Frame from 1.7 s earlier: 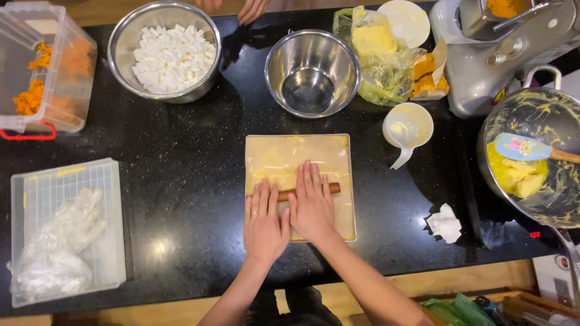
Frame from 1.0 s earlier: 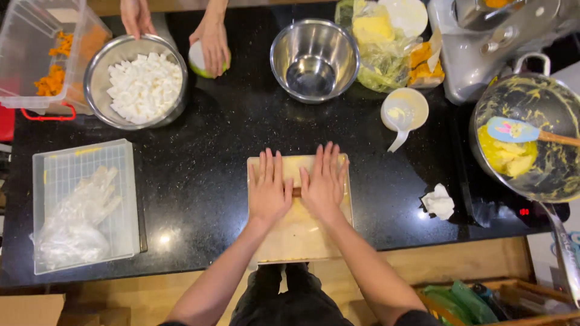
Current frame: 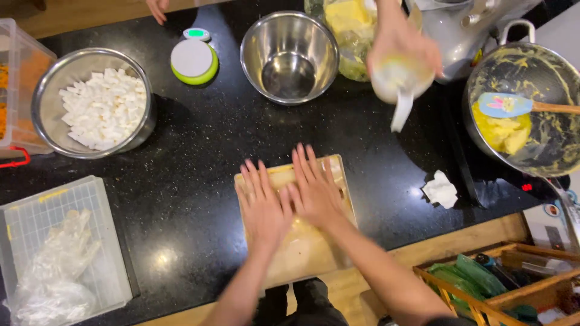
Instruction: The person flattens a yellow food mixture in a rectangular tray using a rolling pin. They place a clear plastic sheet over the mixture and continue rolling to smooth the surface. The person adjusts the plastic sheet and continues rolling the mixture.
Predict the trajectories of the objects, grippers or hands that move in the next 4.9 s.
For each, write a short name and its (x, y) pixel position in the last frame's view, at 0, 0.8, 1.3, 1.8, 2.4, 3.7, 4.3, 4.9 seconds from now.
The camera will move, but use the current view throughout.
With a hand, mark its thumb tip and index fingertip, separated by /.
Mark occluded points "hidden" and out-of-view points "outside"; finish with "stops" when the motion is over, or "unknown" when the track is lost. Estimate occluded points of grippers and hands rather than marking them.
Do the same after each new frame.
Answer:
wooden rolling pin: (295, 199) (298, 210) (304, 231) (307, 252) (305, 245) (301, 231) (298, 217) (302, 219)
left hand: (285, 186)/(258, 159) (292, 199)/(266, 175) (281, 202)/(268, 174) (297, 236)/(280, 210) (295, 235)/(280, 208) (293, 203)/(278, 178) (287, 191)/(265, 165) (294, 208)/(272, 182)
right hand: (290, 182)/(294, 149) (293, 197)/(296, 165) (307, 237)/(301, 216) (310, 231)/(315, 202) (303, 226)/(306, 196) (295, 198)/(300, 168) (298, 188)/(309, 159) (297, 208)/(304, 180)

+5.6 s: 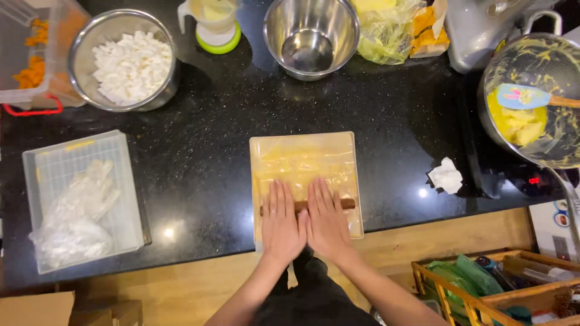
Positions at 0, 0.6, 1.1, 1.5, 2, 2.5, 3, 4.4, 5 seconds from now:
wooden rolling pin: (307, 206) (306, 222) (307, 218) (303, 215) (303, 181) (302, 152) (301, 149) (304, 139) (302, 139)
left hand: (306, 209)/(286, 181) (300, 203)/(285, 175) (304, 206)/(288, 178) (296, 203)/(280, 175) (294, 162)/(283, 136) (291, 111)/(271, 87) (296, 111)/(274, 84) (293, 108)/(274, 91) (292, 114)/(273, 94)
right hand: (307, 211)/(309, 182) (311, 205)/(318, 177) (311, 205)/(320, 178) (311, 202)/(329, 175) (305, 163)/(319, 137) (300, 116)/(316, 91) (298, 116)/(310, 90) (306, 112)/(319, 98) (304, 119)/(312, 93)

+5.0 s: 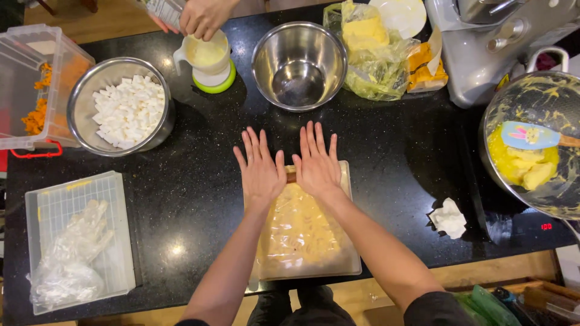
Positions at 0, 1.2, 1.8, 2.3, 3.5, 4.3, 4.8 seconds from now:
wooden rolling pin: (293, 177) (297, 215) (298, 219) (296, 233) (297, 204) (298, 212) (298, 226)
left hand: (281, 153)/(263, 132) (286, 199)/(266, 173) (287, 217)/(272, 190) (288, 244)/(279, 220) (271, 179)/(261, 155) (283, 202)/(267, 176) (286, 234)/(273, 206)
right hand: (295, 156)/(303, 130) (303, 213)/(314, 187) (306, 226)/(320, 198) (301, 238)/(309, 226) (301, 174)/(314, 153) (301, 204)/(313, 179) (298, 239)/(303, 211)

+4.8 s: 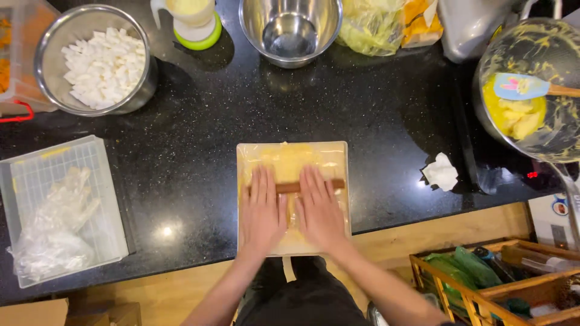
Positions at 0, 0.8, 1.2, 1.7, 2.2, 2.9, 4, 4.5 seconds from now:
wooden rolling pin: (295, 187) (292, 211) (289, 237) (292, 245) (290, 227) (325, 198) (352, 240) (354, 240)
clear plastic sheet: (294, 202) (294, 202) (294, 202) (294, 202) (294, 202) (292, 204) (291, 214) (291, 210)
left hand: (283, 194)/(268, 167) (283, 183)/(261, 155) (289, 250)/(278, 213) (277, 256)/(281, 238) (274, 251)/(269, 219) (251, 223)/(252, 223) (238, 259)/(232, 260) (243, 231)/(237, 229)
right hand: (295, 199)/(300, 171) (289, 179)/(302, 150) (290, 227)/(296, 199) (294, 247)/(294, 219) (289, 224)/(291, 203) (329, 211)/(331, 194) (344, 243)/(345, 235) (343, 243)/(344, 235)

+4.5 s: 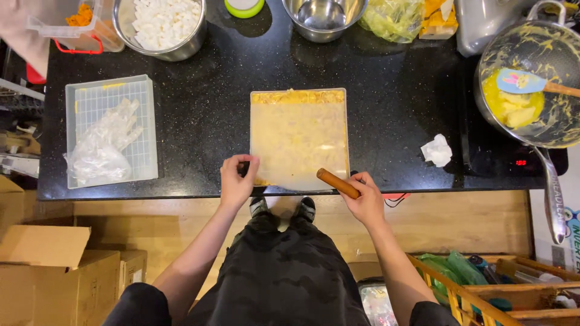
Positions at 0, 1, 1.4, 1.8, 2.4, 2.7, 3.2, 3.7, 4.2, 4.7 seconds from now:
wooden rolling pin: (349, 190) (350, 185) (349, 181) (350, 179) (349, 175) (340, 148) (375, 113) (349, 191) (352, 190) (354, 192)
clear plastic sheet: (300, 147) (303, 146) (304, 144) (303, 145) (304, 146) (303, 144) (292, 119) (303, 161) (298, 153) (300, 150)
left hand: (257, 163)/(252, 162) (279, 187)/(251, 164) (280, 186)/(251, 153) (275, 186)/(246, 155) (272, 173)/(256, 140) (263, 182)/(261, 183) (228, 124)/(231, 113) (277, 210)/(278, 179) (280, 210)/(293, 184) (281, 205)/(301, 184)
right hand: (339, 192)/(342, 185) (338, 183)/(343, 183) (337, 182)/(343, 183) (339, 182)/(345, 182) (338, 176)/(345, 177) (331, 150)/(339, 151) (349, 120)/(355, 117) (337, 195)/(338, 187) (338, 188)/(341, 184) (342, 186)/(346, 183)

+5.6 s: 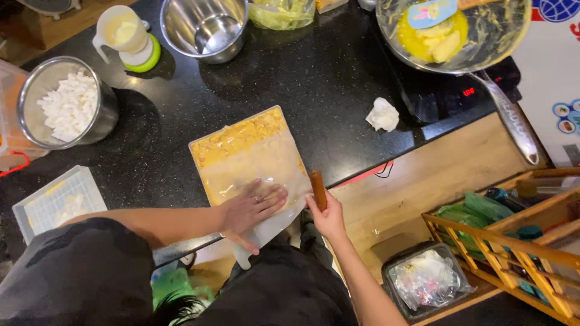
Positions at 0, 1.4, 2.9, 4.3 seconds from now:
wooden rolling pin: (321, 199) (317, 154) (319, 160) (326, 155)
clear plastic sheet: (258, 192) (253, 161) (258, 161) (268, 165)
rectangular tray of yellow mixture: (251, 166) (227, 155) stops
left hand: (257, 260)/(286, 201) (278, 183)/(273, 149) (277, 174)/(278, 145) (300, 198)/(289, 145)
right hand: (306, 197)/(307, 199) (303, 149)/(307, 152) (305, 152)/(309, 160) (307, 151)/(315, 156)

